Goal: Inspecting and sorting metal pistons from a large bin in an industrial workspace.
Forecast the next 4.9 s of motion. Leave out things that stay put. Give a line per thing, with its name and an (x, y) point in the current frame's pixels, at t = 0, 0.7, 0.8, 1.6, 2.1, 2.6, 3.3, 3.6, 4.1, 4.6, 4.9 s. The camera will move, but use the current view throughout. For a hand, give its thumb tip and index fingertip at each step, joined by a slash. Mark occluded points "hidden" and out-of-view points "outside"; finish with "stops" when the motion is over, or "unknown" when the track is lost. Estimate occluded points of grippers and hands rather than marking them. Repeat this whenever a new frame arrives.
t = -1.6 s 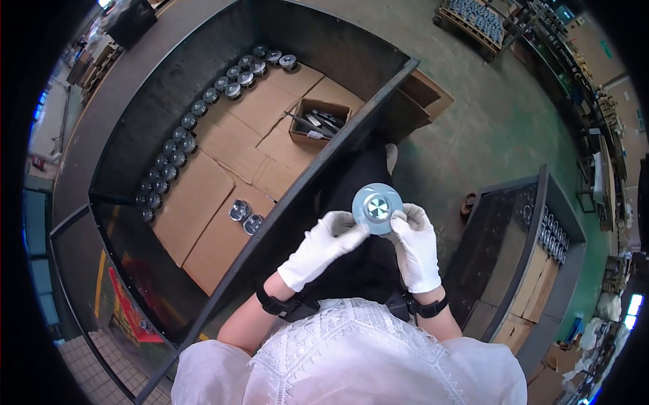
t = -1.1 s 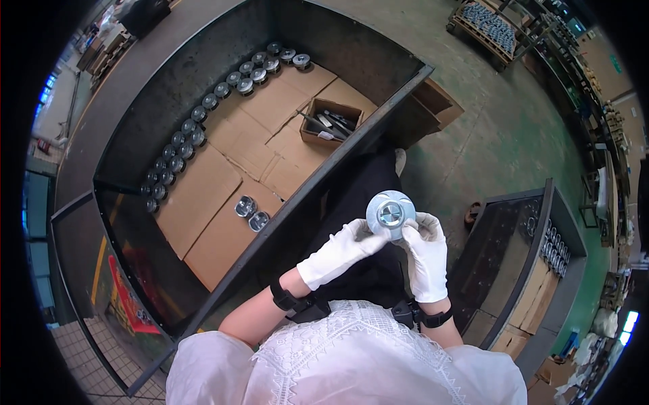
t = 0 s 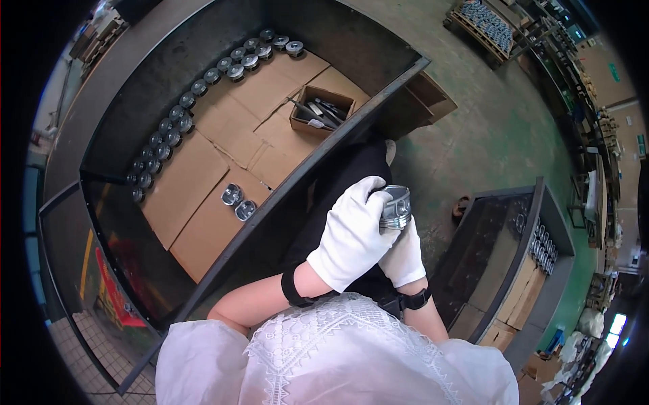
silver metal piston: (394, 208) (383, 207) (378, 205) (384, 200) (385, 206) (382, 204) (399, 223) (383, 220) (122, 205) (175, 189) (214, 174)
left hand: (394, 223)/(387, 195) (381, 217)/(373, 190) (379, 219)/(372, 191) (371, 216)/(367, 188) (362, 217)/(364, 194) (349, 198)/(354, 187) (400, 235)/(391, 203) (377, 229)/(367, 201) (175, 214)/(153, 190) (220, 176)/(212, 171) (228, 186)/(215, 177)
right hand: (394, 220)/(389, 200) (379, 220)/(409, 193) (377, 221)/(407, 194) (408, 209)/(392, 193) (364, 220)/(404, 199) (363, 213)/(402, 199) (408, 211)/(387, 199) (395, 198)/(375, 191) (297, 173)/(286, 166) (295, 154)/(291, 150) (290, 156)/(284, 151)

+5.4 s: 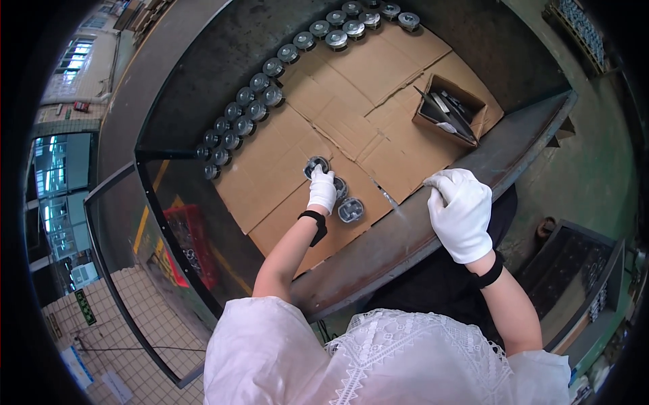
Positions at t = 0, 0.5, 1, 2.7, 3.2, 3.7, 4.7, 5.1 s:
silver metal piston: (273, 96) (273, 96) (273, 96) (279, 89) (283, 90) (307, 119) stops
silver metal piston: (257, 111) (257, 111) (257, 111) (263, 98) (266, 101) (287, 130) (293, 136) (293, 136)
silver metal piston: (243, 127) (243, 127) (243, 127) (243, 127) (243, 127) (243, 127) (252, 124) (263, 148)
left hand: (336, 179)/(333, 165) (336, 180)/(339, 171) (339, 178)/(341, 166) (296, 99)/(272, 95) (299, 97)/(273, 99) (328, 133)/(298, 125) (265, 121)/(239, 129) (276, 146)/(256, 153)
right hand: (441, 188)/(439, 184) (442, 188)/(439, 184) (444, 187)/(441, 183) (450, 200)/(438, 191) stops

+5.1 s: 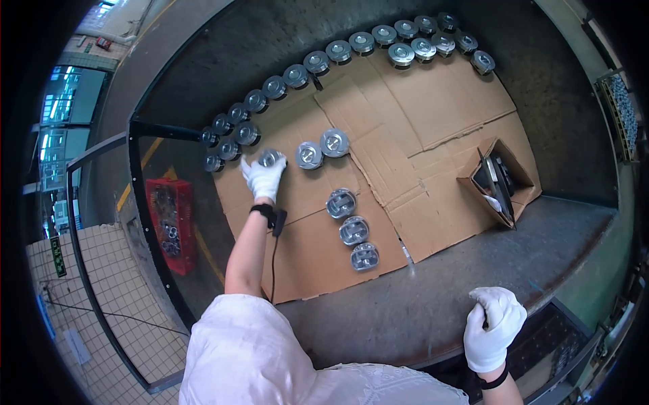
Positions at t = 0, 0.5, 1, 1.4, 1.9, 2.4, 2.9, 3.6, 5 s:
silver metal piston: (270, 160) (404, 322) outside outside outside outside outside outside outside
left hand: (285, 159)/(260, 159) (401, 266)/(383, 232) (478, 399)/(500, 380) (493, 400)/(494, 360) (490, 395)/(492, 350) (496, 395)/(498, 366) (504, 375)/(510, 347) (503, 374)/(518, 364) (508, 385)/(524, 379)
right hand: (484, 303)/(480, 298) (476, 293)/(487, 279) (501, 389)/(522, 346) (518, 378)/(522, 367) (517, 376)/(523, 364) (519, 381)/(516, 368) (532, 367)/(512, 348) (537, 377)/(527, 365) (534, 375)/(527, 369)

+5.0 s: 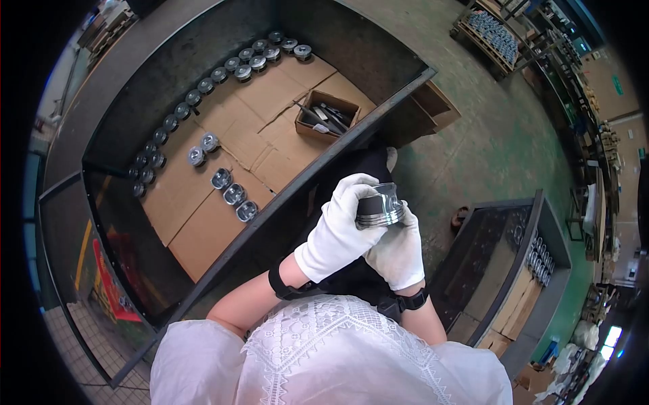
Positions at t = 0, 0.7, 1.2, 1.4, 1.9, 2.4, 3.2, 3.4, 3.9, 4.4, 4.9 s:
silver metal piston: (197, 156) (197, 156) (197, 156) (197, 156) (197, 156) (197, 156) (197, 156) (197, 156) (197, 156) (191, 171) (178, 213)
silver metal piston: (378, 207) (382, 209) (385, 207) (380, 207) (398, 225) (316, 220) (180, 211) (227, 222) (228, 228) stops
left hand: (381, 224)/(373, 195) (360, 217)/(364, 192) (348, 204)/(353, 191) (354, 201)/(352, 188) (399, 240)/(391, 204) (332, 221)/(319, 196) (189, 210)/(177, 209) (238, 233)/(226, 223) (197, 180)/(184, 166) (209, 173)/(197, 167) (211, 186)/(218, 176)
right hand: (406, 203)/(382, 195) (361, 225)/(400, 201) (364, 218)/(401, 200) (368, 221)/(394, 200) (410, 213)/(389, 198) (355, 185)/(329, 179) (277, 168)/(270, 157) (291, 167)/(285, 158) (291, 168)/(286, 159) (286, 170)/(282, 162) (277, 189)/(273, 168)

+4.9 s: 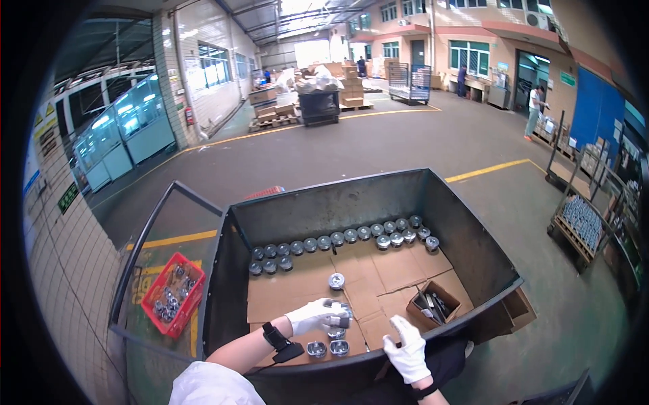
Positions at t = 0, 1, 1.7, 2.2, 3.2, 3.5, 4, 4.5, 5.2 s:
silver metal piston: (338, 317) (452, 375) (449, 381) (444, 380) (436, 378) (435, 378) (440, 377) (445, 377) (440, 382)
left hand: (342, 313)/(346, 310) (434, 393)/(429, 378) (424, 393)/(429, 384) (434, 393)/(442, 371) (437, 388)/(440, 366) (432, 389)/(436, 367) (434, 389)/(439, 368) (428, 383)/(434, 365) (423, 380)/(432, 366)
right hand: (388, 338)/(393, 324) (459, 386)/(442, 386) (457, 390)/(444, 388) (453, 386)/(442, 377) (441, 386)/(450, 378) (454, 382)/(438, 374) (460, 377)/(439, 371) (434, 384)/(458, 372) (423, 385)/(453, 382)

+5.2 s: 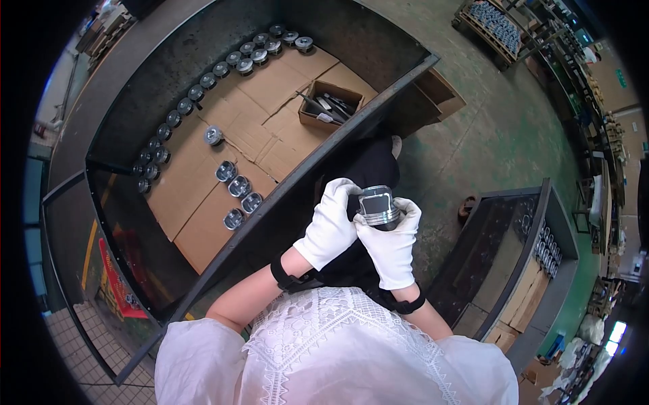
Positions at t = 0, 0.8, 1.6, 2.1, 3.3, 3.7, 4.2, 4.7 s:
silver metal piston: (214, 136) (214, 136) (214, 136) (214, 136) (214, 136) (214, 133) (225, 128) (345, 205)
silver metal piston: (378, 208) (375, 211) (383, 211) (381, 219) (219, 203) stops
left hand: (355, 211)/(357, 191) (374, 209)/(364, 201) (389, 225)/(369, 194) (380, 227)/(370, 200) (228, 197)/(216, 189) (222, 151)/(218, 129) (244, 133)/(258, 132) (341, 212)/(344, 214)
right hand: (358, 219)/(395, 203) (358, 223)/(390, 204) (409, 202)/(385, 191) (397, 194)/(374, 186) (303, 139)/(301, 132) (301, 145)/(298, 136) (288, 144)/(286, 129) (361, 203)/(359, 190)

